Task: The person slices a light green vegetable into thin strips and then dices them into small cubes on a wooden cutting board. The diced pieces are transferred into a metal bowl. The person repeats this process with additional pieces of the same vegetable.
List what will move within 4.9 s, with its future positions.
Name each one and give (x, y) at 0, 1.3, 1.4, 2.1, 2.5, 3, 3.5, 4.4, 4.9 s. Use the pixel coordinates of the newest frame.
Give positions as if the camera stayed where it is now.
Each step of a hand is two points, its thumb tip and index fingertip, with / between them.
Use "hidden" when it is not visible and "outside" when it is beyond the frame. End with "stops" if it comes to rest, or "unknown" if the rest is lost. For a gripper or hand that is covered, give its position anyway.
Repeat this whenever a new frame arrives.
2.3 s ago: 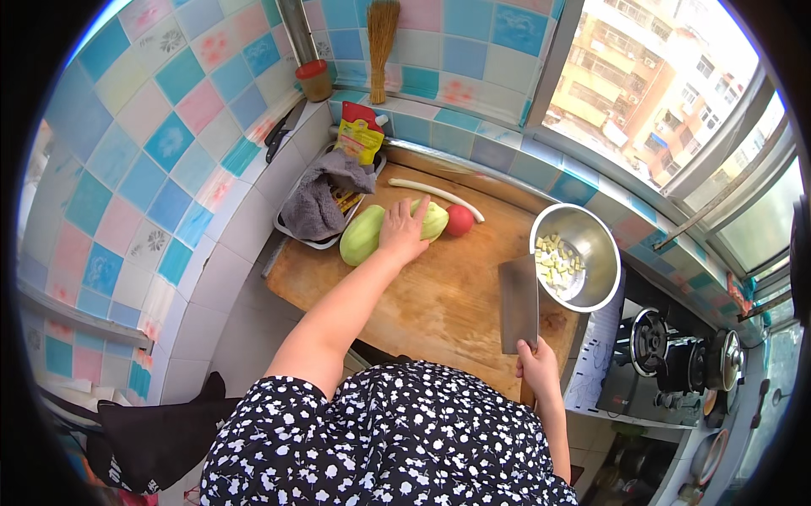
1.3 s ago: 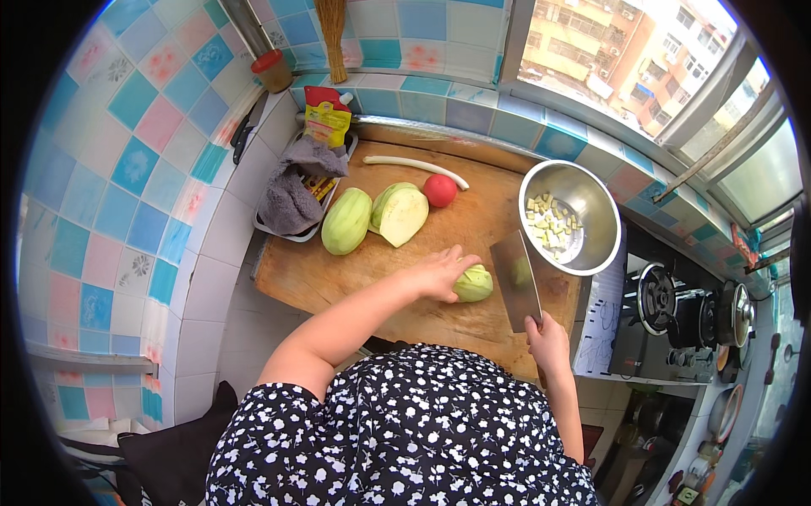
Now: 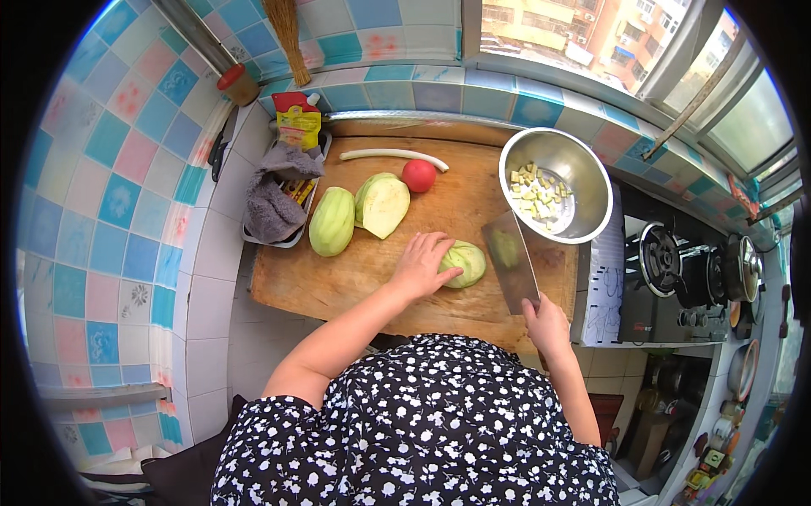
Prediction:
steel cleaver: (511, 262) (509, 262) (509, 263) (510, 263) (505, 263) (503, 264) (499, 262) stops
light green peeled eggplant piece: (459, 264) (463, 263) (462, 264) (465, 273) (462, 271) (463, 270) (464, 276) (471, 283) (471, 283)
left hand: (456, 269)/(449, 241) (457, 289)/(471, 242) (461, 292)/(476, 244) (456, 299)/(478, 252) (478, 306)/(473, 250) (468, 300)/(472, 249) (455, 301)/(473, 258) (464, 308)/(480, 261) (468, 306)/(485, 279)

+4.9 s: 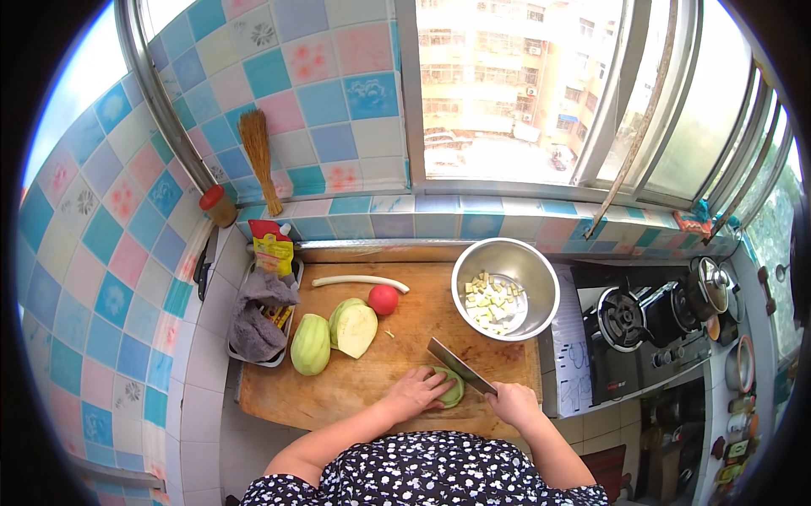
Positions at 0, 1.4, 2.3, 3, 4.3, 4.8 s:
left hand: (442, 407)/(454, 381) (443, 400)/(444, 381) (435, 403)/(440, 388) (428, 391)/(434, 382) (437, 399)/(443, 383) (435, 393)/(440, 384)

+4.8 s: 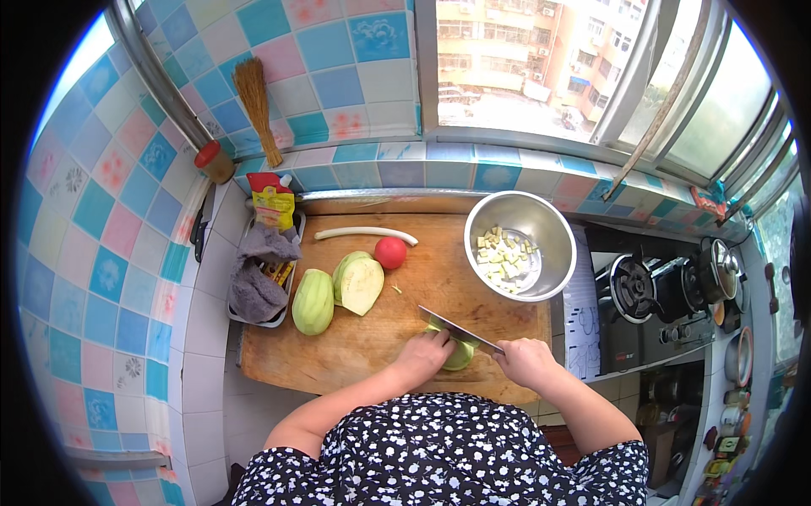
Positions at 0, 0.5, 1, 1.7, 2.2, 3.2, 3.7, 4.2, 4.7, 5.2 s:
left hand: (443, 353)/(448, 344) (449, 356)/(443, 349) (405, 338)/(401, 335) (441, 359)/(452, 341) (443, 355)/(453, 343) (442, 357)/(452, 345) (442, 360)/(450, 346) (443, 359)/(451, 346) (442, 359)/(445, 348) (438, 362)/(444, 350)

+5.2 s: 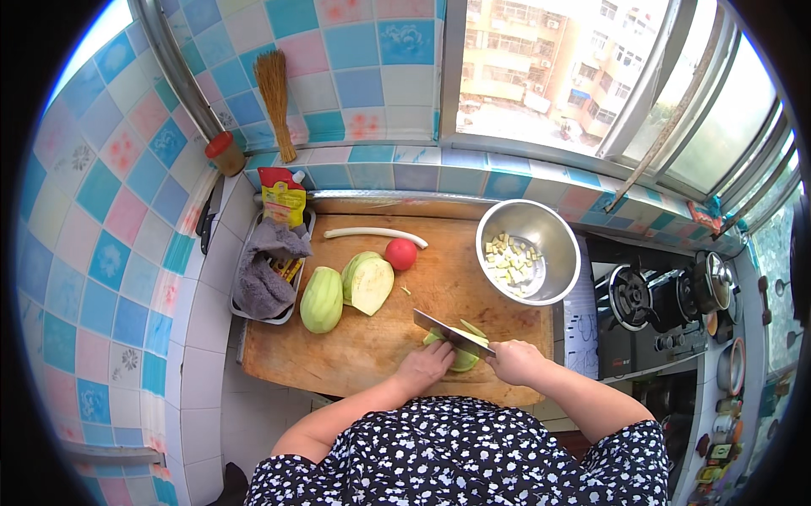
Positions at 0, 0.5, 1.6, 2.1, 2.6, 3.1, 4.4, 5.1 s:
steel cleaver: (452, 334) (448, 334) (443, 341) (442, 336) (446, 342) (441, 344) (479, 369) (506, 339)
left hand: (443, 363)/(450, 352) (443, 363)/(451, 352) (440, 367)/(446, 358) (435, 366)/(447, 355) (434, 369)/(442, 359) (433, 369)/(441, 361) (441, 317)/(445, 306) (439, 382)/(479, 335)
right hand: (489, 360)/(493, 356) (480, 361)/(483, 354) (477, 367)/(483, 363) (476, 362)/(482, 360) (481, 370)/(487, 368) (475, 371)/(480, 368) (525, 392)/(530, 384) (523, 381)/(532, 378)

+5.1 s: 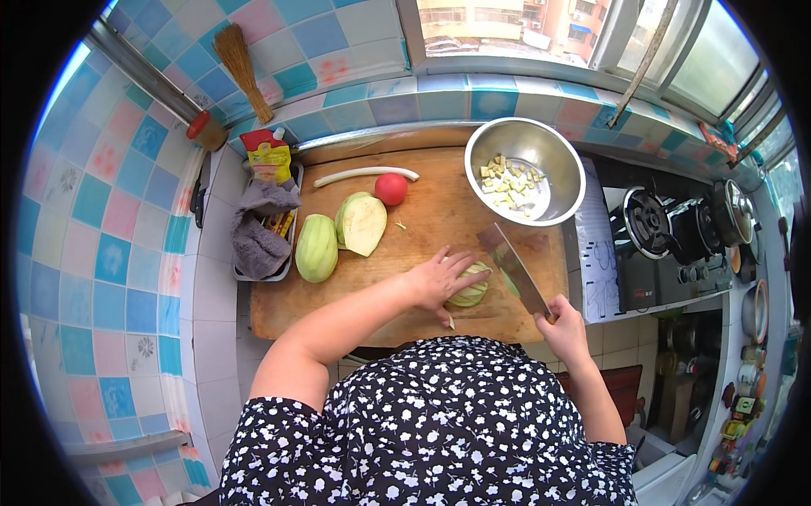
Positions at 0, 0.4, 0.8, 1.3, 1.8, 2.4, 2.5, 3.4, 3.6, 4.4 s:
steel cleaver: (513, 269) (481, 246) (473, 251) (492, 251) (504, 258) (479, 241) (476, 244) (472, 245) (468, 249) (465, 237)
light green peeled eggplant piece: (465, 285) (464, 285) (463, 284) (461, 284) (464, 286) (459, 257) stops
left hand: (448, 322)/(485, 267) (465, 262)/(449, 244) (465, 263)/(448, 246) (453, 298)/(461, 257) (453, 311)/(486, 267) (466, 283)/(445, 236) (466, 282)/(443, 236) (465, 292)/(436, 243) (466, 291)/(438, 244) (460, 289)/(432, 243)
right hand: (536, 315)/(545, 311) (509, 296)/(519, 293) (502, 297)/(513, 292) (516, 299)/(526, 295) (526, 304)/(537, 300) (504, 285)/(508, 273) (501, 287)/(505, 274) (500, 292)/(505, 288) (496, 293)/(503, 292) (489, 276)/(498, 281)

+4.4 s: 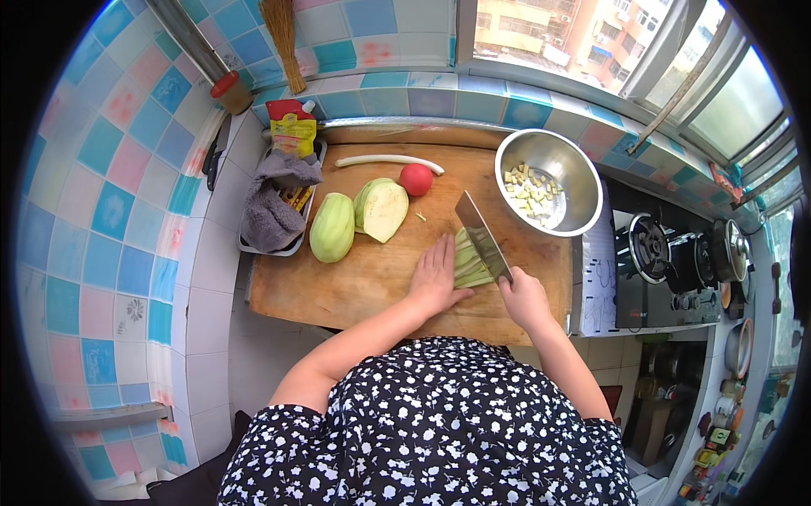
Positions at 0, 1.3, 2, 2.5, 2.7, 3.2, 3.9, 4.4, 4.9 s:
steel cleaver: (483, 237) (479, 243) (456, 248) (461, 247) (456, 255) (443, 246) (449, 269) (467, 298) (531, 294)
left hand: (468, 287)/(448, 239) (452, 286)/(439, 248) (449, 287)/(443, 265) (442, 287)/(434, 267) (444, 287)/(435, 270) (443, 286)/(436, 271) (392, 249)/(393, 244) (436, 255)/(441, 246) (493, 241)/(485, 214)
right hand: (502, 278)/(508, 283) (497, 287)/(503, 290) (476, 291)/(485, 293) (481, 291)/(488, 295) (477, 296)/(484, 300) (463, 286)/(473, 285) (498, 296)/(502, 291) (519, 317)/(519, 311) (538, 338)/(542, 342)

